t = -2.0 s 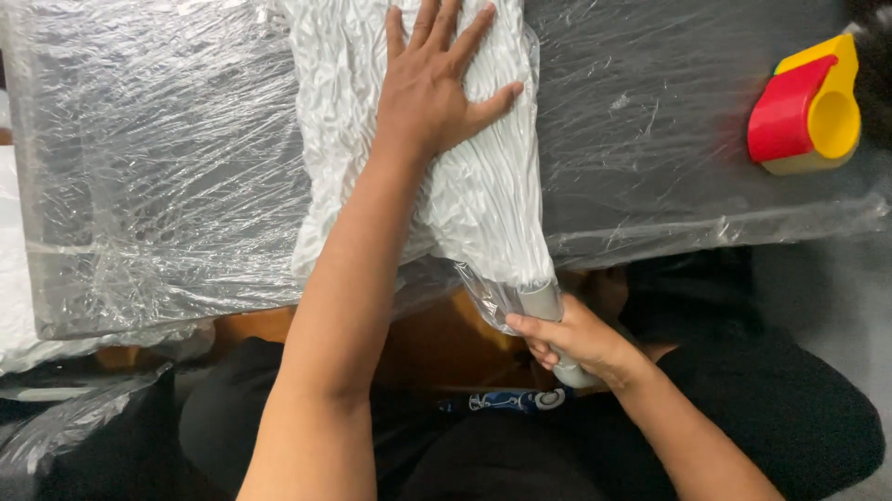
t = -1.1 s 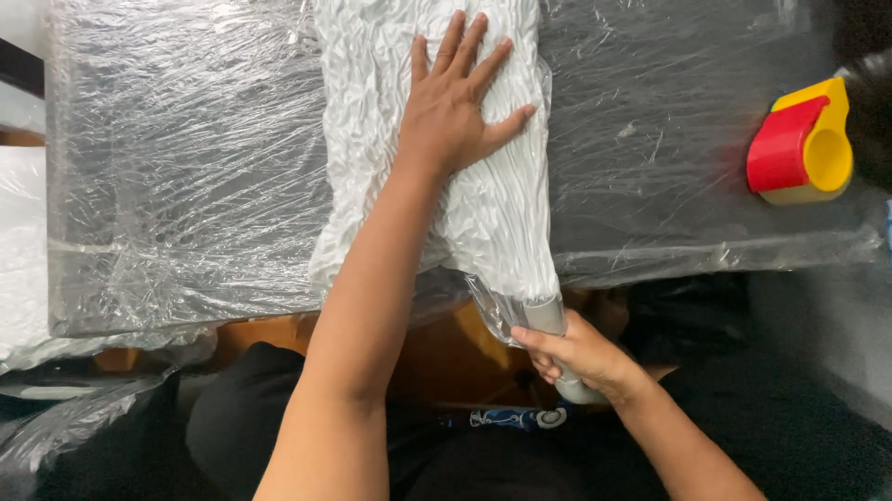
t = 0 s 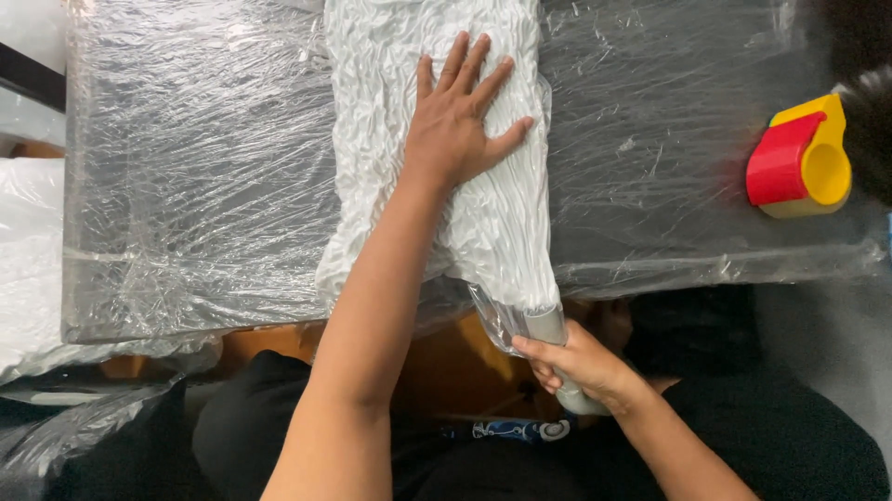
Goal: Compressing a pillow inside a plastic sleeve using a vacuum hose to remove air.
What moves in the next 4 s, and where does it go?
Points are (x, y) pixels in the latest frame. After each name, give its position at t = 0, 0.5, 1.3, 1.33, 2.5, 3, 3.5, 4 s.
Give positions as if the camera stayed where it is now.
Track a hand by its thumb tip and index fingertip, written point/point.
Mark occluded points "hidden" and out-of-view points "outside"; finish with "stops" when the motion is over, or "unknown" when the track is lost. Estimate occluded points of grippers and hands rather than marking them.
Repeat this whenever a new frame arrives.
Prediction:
left hand: (530, 121)/(507, 60) (531, 119)/(508, 59) (532, 118)/(511, 59) (532, 118)/(511, 59) (528, 117)/(507, 60) (511, 104)/(492, 44) (410, 69)/(382, 31) (424, 75)/(396, 36)

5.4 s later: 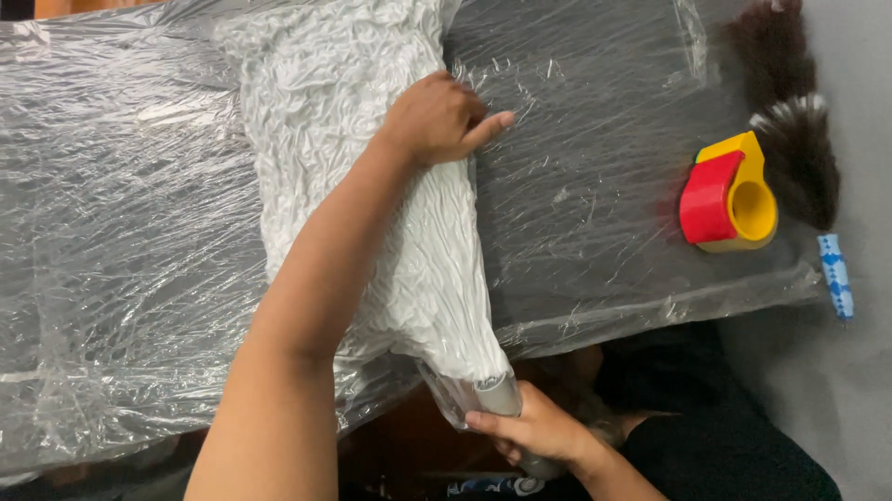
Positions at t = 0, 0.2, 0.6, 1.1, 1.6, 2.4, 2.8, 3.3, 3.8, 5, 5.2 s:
white pillow in clear plastic sleeve: (365, 181) (368, 172) (386, 175) (370, 181) (378, 191) (391, 225) (393, 236) (389, 222) (393, 207) stops
grey vacuum hose with nozzle: (510, 424) (508, 421) (501, 408) (510, 420) (519, 421) (538, 425) (547, 424) (541, 412) (544, 406) (538, 409) (538, 412)
left hand: (504, 106)/(456, 129) (481, 26)/(454, 1) (460, 1)/(412, 27) (311, 26)/(272, 15) (292, 121)/(231, 129) (369, 272)/(308, 266) (355, 263)/(310, 259) (357, 262)/(310, 255) (333, 243)/(312, 244) (337, 219)/(318, 173) (384, 191)/(321, 150)
right hand: (477, 421)/(478, 420) (474, 419)/(479, 424) (471, 416)/(477, 420) (479, 426)/(481, 427) (482, 418)/(483, 417) (497, 408)/(521, 426) (505, 412)/(525, 423) (503, 405)/(524, 415) (506, 401)/(527, 411) (501, 399)/(525, 414) (498, 400)/(524, 416)

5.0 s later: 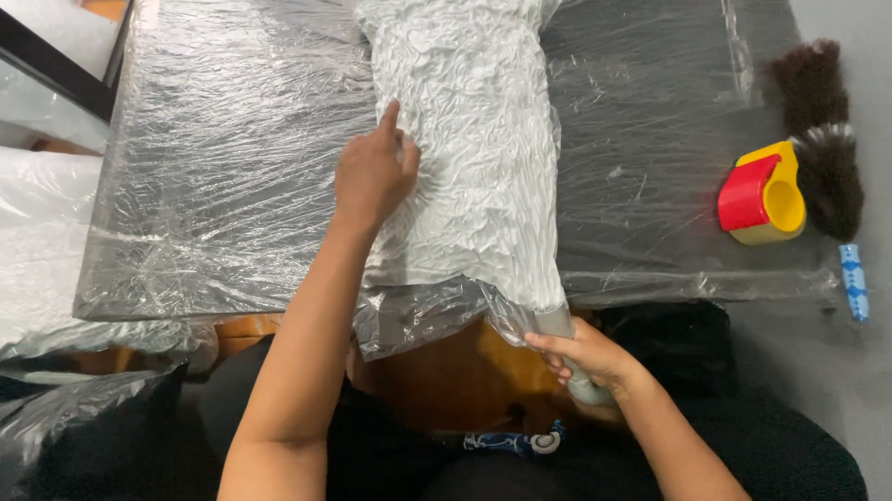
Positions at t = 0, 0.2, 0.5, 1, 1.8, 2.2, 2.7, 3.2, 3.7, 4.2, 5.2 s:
left hand: (416, 152)/(407, 113) (460, 132)/(411, 97) (459, 131)/(400, 94) (543, 150)/(513, 105) (533, 143)/(516, 101) stops
right hand: (529, 338)/(550, 355) (527, 338)/(549, 356) (529, 343)/(536, 347) (523, 341)/(533, 348) stops

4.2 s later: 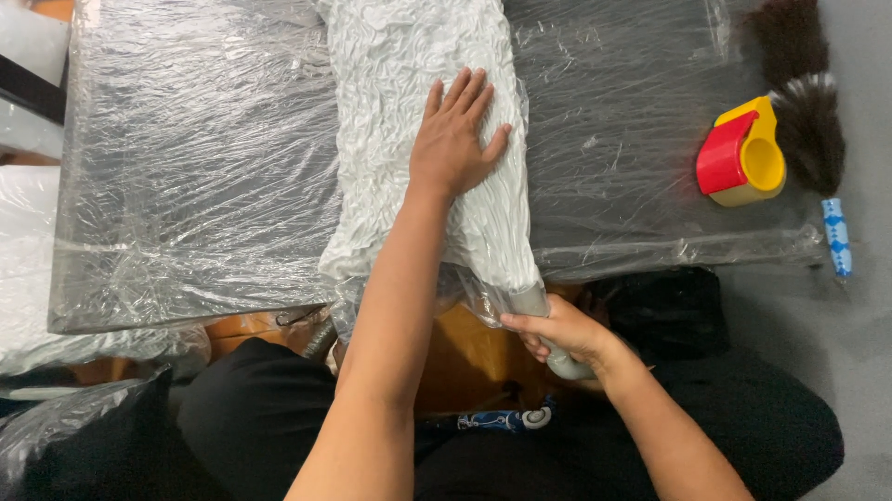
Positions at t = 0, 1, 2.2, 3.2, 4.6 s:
grey vacuum hose with nozzle: (539, 326) (539, 325) (547, 333) (547, 334) (527, 350)
left hand: (506, 124)/(486, 85) (505, 124)/(484, 85) (403, 208)/(357, 219) (424, 206)/(364, 161) (535, 372)/(525, 364)
right hand: (507, 323)/(516, 329) (507, 324)/(515, 328) (513, 324)/(531, 338) (510, 323)/(532, 340) (492, 328)/(514, 347)

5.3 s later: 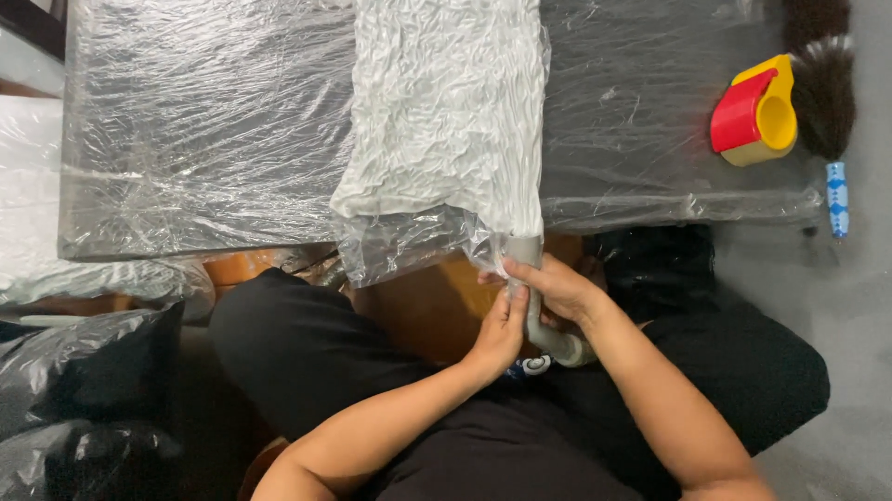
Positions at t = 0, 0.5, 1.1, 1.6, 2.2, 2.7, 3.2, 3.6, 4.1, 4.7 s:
white pillow in clear plastic sleeve: (446, 95) (445, 98) (451, 98) (446, 101) (447, 108) (476, 101) (463, 85) (462, 78) (463, 82) (466, 74)
grey vacuum hose with nozzle: (525, 289) (524, 304) (521, 319) (498, 345) (504, 422) (411, 458) (486, 393) (609, 439) stops
left hand: (525, 285)/(537, 294) (536, 286)/(545, 291) (532, 294)/(530, 291) (551, 310)/(529, 294) (554, 337)/(537, 319) (496, 304)/(496, 308) (466, 228)/(472, 224) (485, 225)/(488, 206) (389, 248)/(396, 248) (436, 113)/(404, 127)
right hand: (500, 254)/(497, 268) (500, 268)/(505, 280) (504, 242)/(512, 249) (503, 231)/(515, 240) (504, 209)/(526, 222) (563, 217)/(571, 195) (574, 236)/(594, 176) (564, 232)/(580, 180) (566, 230)/(583, 177) (558, 233)/(581, 179)

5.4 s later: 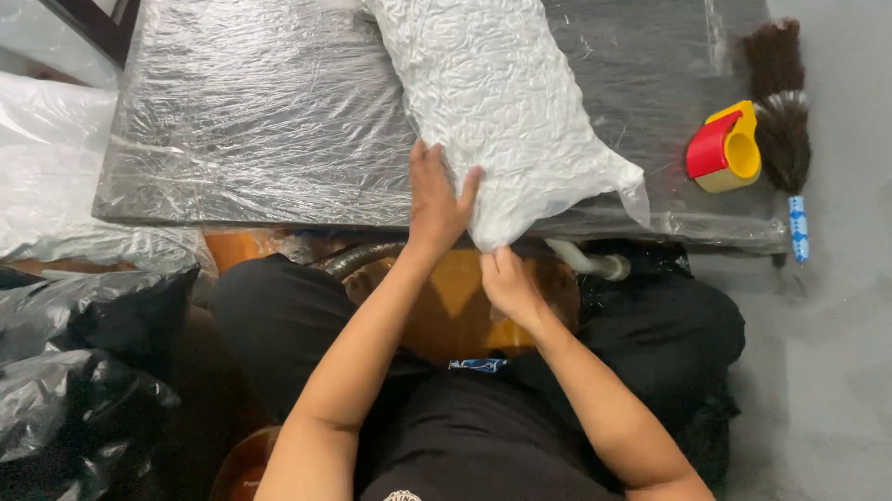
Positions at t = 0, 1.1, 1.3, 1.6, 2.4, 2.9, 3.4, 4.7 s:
left hand: (486, 183)/(453, 149) (459, 162)/(436, 174) (459, 162)/(436, 174) (459, 162)/(437, 174) stops
right hand: (485, 258)/(486, 273) (487, 262)/(489, 280) (487, 262)/(491, 279) (486, 263)/(491, 281) (486, 262)/(492, 281) (487, 264)/(492, 282) (486, 267)/(491, 284) (489, 273)/(499, 285)

